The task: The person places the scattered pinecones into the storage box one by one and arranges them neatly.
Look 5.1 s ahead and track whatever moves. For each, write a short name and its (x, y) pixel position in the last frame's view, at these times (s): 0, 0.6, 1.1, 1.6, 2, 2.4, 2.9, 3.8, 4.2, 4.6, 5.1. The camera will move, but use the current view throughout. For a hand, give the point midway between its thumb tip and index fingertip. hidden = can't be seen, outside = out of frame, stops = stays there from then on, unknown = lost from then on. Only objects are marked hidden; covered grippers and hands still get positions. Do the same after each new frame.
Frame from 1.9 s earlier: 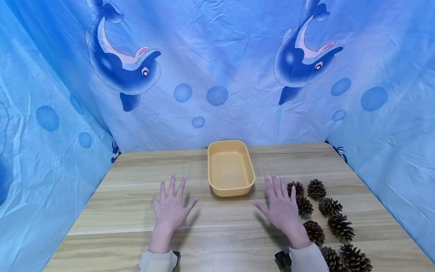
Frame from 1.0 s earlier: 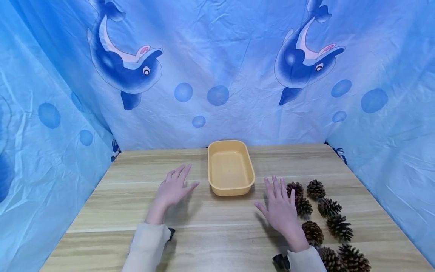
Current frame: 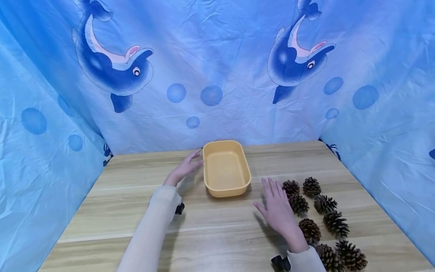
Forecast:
yellow plastic storage box: (226, 168) (227, 168) (226, 168) (226, 168) (225, 169) (223, 171) (221, 173) (220, 182) (220, 187) (222, 192) (225, 199)
left hand: (198, 155) (203, 157) (203, 157) (202, 157) (200, 158) (198, 161) (195, 163) (193, 171) (193, 174) (194, 179) (197, 185)
right hand: (256, 192) (263, 189) (271, 191) (284, 195) (290, 196) (294, 198) (305, 204) (320, 223) (321, 230) (321, 236) (319, 240)

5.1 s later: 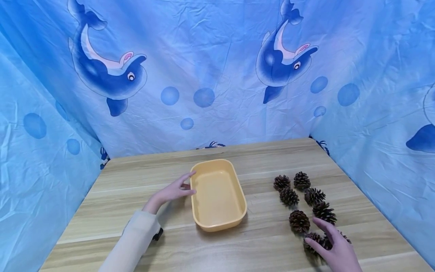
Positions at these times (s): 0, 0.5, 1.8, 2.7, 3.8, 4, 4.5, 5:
yellow plastic storage box: (218, 195) (221, 204) (224, 215) (228, 216) stops
brown pinecone: (315, 246) (315, 246) (315, 246) (314, 245) (307, 233) (300, 226) (282, 216) (260, 205)
left hand: (191, 182) (194, 188) (196, 197) stops
right hand: (307, 229) (306, 234) (311, 242) (309, 245) (301, 232) (295, 226) (276, 214) (253, 204)

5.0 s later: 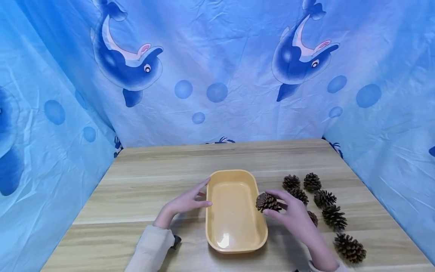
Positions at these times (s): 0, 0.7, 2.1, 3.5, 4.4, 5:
brown pinecone: (268, 203) (246, 188) (227, 185) (224, 189) stops
right hand: (261, 201) (238, 185) (220, 186) (219, 188) (231, 180) (247, 187)

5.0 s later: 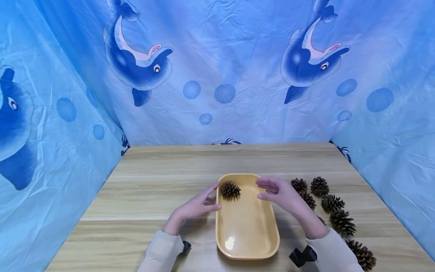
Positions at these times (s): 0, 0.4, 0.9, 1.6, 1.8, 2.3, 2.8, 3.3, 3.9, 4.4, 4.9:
brown pinecone: (315, 225) (315, 225) (315, 225) (315, 225) (315, 225) (315, 225) (315, 225) (315, 220) (304, 205) (280, 189) (264, 183)
right hand: (254, 189) (265, 195) (287, 200) (308, 211) (310, 216) (311, 220) (312, 221) (312, 217) (303, 202) (280, 184) (264, 178)

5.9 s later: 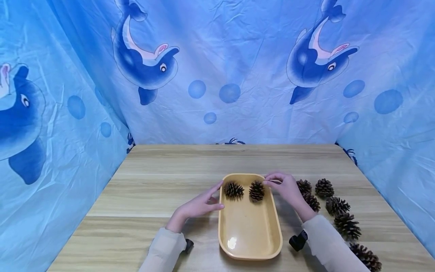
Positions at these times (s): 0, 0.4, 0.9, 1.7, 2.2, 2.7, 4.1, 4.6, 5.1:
right hand: (261, 183) (261, 182) (261, 183) (273, 183) (290, 185) (302, 188) (313, 202) stops

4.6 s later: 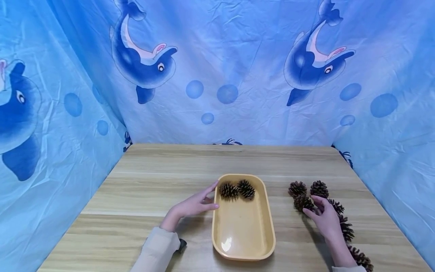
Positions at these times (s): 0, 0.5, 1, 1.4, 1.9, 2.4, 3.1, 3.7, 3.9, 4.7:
brown pinecone: (303, 203) (303, 203) (302, 204) (299, 200) (288, 195) (273, 194) (259, 195) (250, 197) (246, 197) (232, 197)
left hand: (214, 194) (214, 195) (214, 194) (214, 194) (213, 194) (210, 197) (211, 203) stops
right hand: (307, 205) (307, 206) (306, 205) (303, 200) (293, 194) (278, 193) (264, 194) (254, 196) (250, 196) (237, 197)

